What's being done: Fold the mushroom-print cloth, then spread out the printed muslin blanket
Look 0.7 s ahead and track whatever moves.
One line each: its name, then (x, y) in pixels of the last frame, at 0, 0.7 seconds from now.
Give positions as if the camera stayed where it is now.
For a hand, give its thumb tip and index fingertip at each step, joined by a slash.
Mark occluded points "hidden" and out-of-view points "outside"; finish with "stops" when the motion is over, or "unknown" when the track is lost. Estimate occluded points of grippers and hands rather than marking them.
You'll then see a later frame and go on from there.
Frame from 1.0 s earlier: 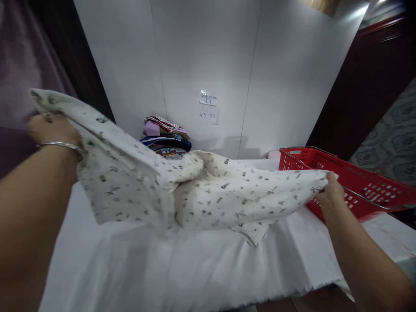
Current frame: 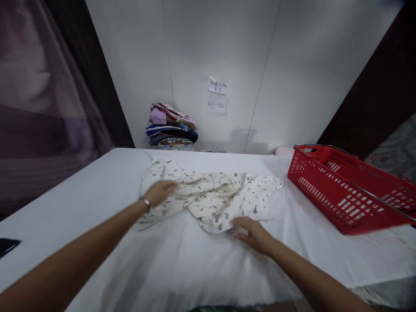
left hand: (177, 182)/(176, 183) (211, 215)/(210, 222)
right hand: (237, 234)/(231, 222) (243, 208)/(242, 213)

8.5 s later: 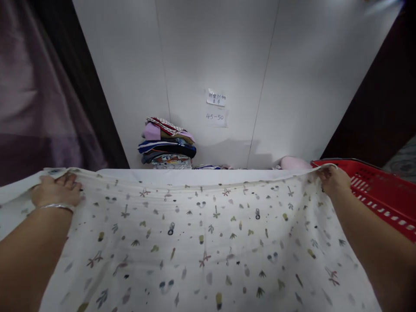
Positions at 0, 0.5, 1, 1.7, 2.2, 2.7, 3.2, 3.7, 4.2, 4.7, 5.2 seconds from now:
white printed muslin blanket: (205, 243) (205, 237) (205, 232) stops

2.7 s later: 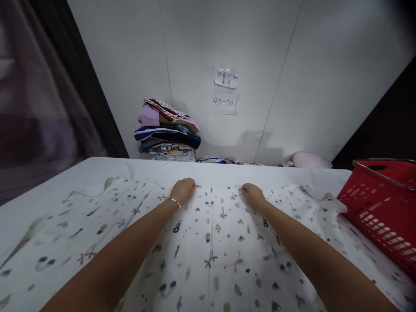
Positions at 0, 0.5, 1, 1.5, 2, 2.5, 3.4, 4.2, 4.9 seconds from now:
left hand: (194, 187)/(195, 189) (198, 190)/(198, 191) (199, 187)/(198, 189) (202, 190)/(201, 190) (202, 188)/(203, 187) (203, 188)/(203, 188) (205, 190)/(207, 188) (214, 188)/(206, 195) (211, 199)/(206, 197)
right hand: (245, 190)/(242, 192) (243, 190)/(241, 190) (243, 188)/(242, 190) (244, 188)/(243, 190) (243, 188)/(242, 188) (245, 186)/(245, 188) (247, 183)/(247, 185) (248, 189)/(245, 188) (256, 190)/(253, 191)

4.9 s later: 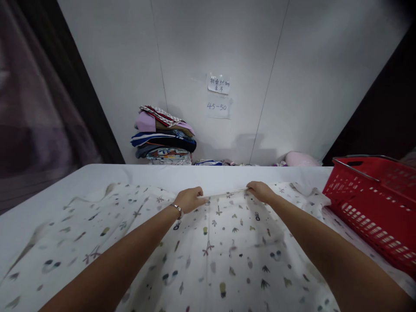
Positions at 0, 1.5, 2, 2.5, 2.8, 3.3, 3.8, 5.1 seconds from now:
white printed muslin blanket: (207, 245) (204, 247) (159, 291) outside outside outside outside outside
left hand: (207, 199)/(202, 197) (181, 212)/(181, 212) unknown
right hand: (249, 190)/(246, 190) (259, 195)/(256, 195) (298, 234)/(294, 233) (336, 311)/(327, 301) outside outside outside outside

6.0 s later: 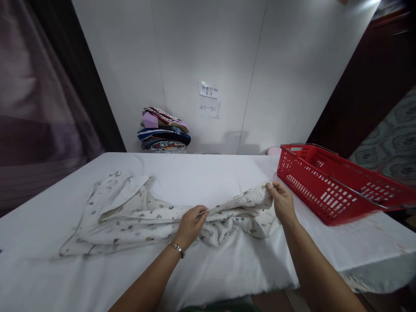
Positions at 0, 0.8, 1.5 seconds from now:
left hand: (206, 213)/(208, 211) (197, 217)/(199, 214) (189, 218)/(191, 219)

